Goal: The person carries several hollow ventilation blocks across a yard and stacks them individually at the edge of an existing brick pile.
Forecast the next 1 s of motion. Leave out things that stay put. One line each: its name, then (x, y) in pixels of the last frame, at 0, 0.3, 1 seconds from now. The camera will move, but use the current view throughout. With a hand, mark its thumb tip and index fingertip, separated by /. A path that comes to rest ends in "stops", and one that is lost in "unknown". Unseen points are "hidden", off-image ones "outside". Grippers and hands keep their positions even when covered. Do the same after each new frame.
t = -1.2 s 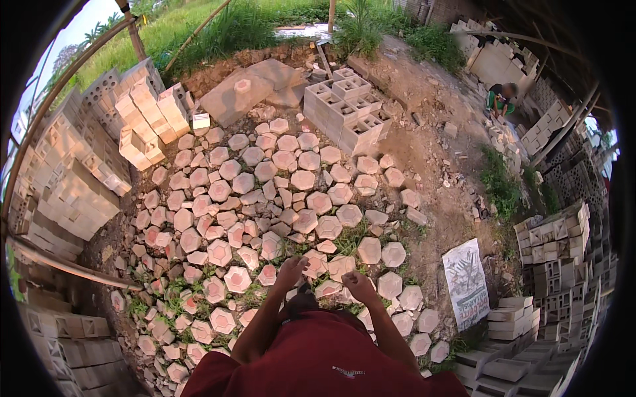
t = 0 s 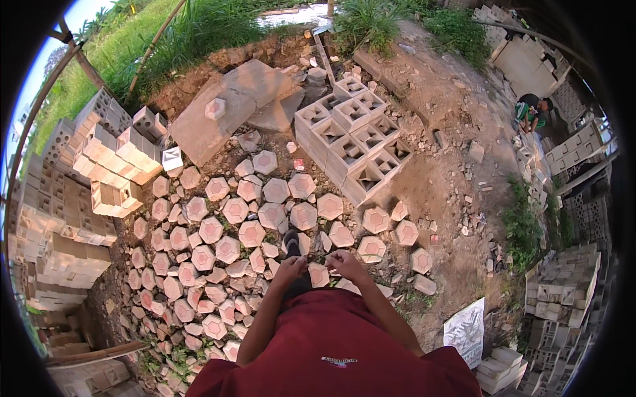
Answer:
left hand: (303, 256)/(306, 260) (284, 163)/(285, 168) (288, 100)/(288, 106)
right hand: (330, 255)/(330, 258) (328, 176)/(326, 181) (338, 107)/(341, 112)

